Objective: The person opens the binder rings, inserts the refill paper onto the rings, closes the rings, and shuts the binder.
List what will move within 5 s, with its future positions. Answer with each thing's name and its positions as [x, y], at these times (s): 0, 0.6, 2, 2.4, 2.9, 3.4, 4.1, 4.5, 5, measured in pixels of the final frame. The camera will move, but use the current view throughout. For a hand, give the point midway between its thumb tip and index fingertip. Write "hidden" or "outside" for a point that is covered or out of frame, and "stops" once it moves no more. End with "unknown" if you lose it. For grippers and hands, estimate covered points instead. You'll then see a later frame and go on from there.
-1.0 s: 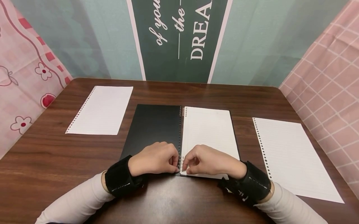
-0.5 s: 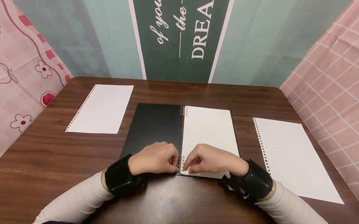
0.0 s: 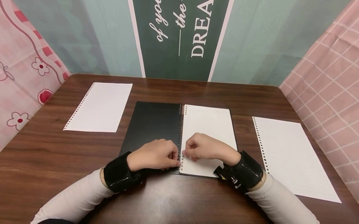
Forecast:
left hand: [179, 168] [179, 167] [178, 168] [177, 168] [176, 168] [176, 169] [179, 165] [183, 160] [196, 154]
right hand: [192, 158] [191, 161] [192, 161] [192, 161] [193, 161] [193, 161] [196, 159] [201, 152] [211, 143]

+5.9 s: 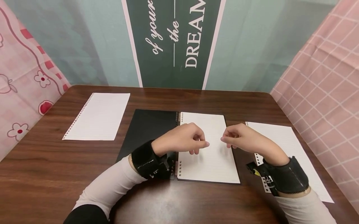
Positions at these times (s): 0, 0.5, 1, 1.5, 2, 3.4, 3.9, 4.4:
left hand: [209, 149] [221, 149] [232, 152] [244, 155] [250, 158] [256, 157] [257, 158] [259, 161]
right hand: [227, 142] [237, 142] [252, 141] [264, 138] [275, 134] unknown

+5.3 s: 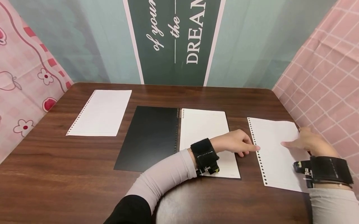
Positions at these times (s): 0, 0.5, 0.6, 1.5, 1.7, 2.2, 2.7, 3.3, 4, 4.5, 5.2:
white hole-punched refill sheet: [280, 153] [280, 153] [280, 153] [280, 150] [280, 150] [280, 148] [279, 145] [282, 142] [279, 138] [278, 137] [274, 136]
left hand: [261, 153] [262, 147] [262, 147] [261, 138] [261, 135] [259, 132] [256, 132] [254, 133] [257, 133] [259, 134] [261, 136]

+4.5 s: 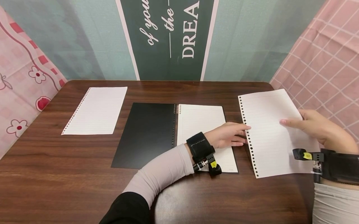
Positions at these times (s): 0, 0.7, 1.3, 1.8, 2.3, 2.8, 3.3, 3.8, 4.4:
white hole-punched refill sheet: [274, 133] [270, 132] [267, 131] [265, 130] [263, 129] [263, 125] [261, 123] [261, 118] [262, 115]
left hand: [256, 129] [257, 132] [260, 132] [257, 132] [255, 129] [252, 127] [249, 124] [247, 120] [247, 117]
right hand: [287, 123] [284, 120] [282, 118] [279, 118] [278, 116] [283, 112] [281, 110] [286, 106] [290, 104]

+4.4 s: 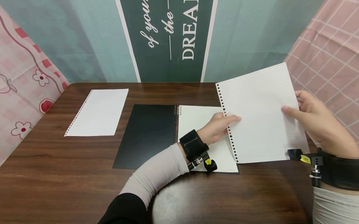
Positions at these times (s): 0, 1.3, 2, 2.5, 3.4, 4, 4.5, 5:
white hole-punched refill sheet: [261, 116] [256, 108] [249, 109] [243, 110] [223, 118] [212, 124] [210, 126] [208, 128]
left hand: [246, 117] [239, 107] [229, 108] [220, 109] [202, 112] [193, 119] [191, 123] [191, 125]
right hand: [289, 104] [284, 99] [278, 100] [271, 102] [250, 108] [239, 114] [235, 116] [233, 119]

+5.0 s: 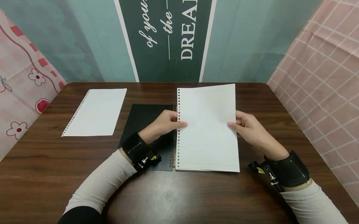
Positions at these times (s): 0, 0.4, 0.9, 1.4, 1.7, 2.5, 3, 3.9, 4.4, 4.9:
white hole-punched refill sheet: [206, 128] [206, 129] [204, 130] [203, 130] [203, 131] [201, 133] [201, 135] stops
left hand: [190, 125] [190, 126] [188, 128] [188, 128] [187, 128] [187, 132] [184, 132] [179, 123] [181, 108] [183, 111]
right hand: [232, 118] [231, 119] [231, 119] [231, 118] [219, 127] [212, 144] [212, 146] [212, 147] unknown

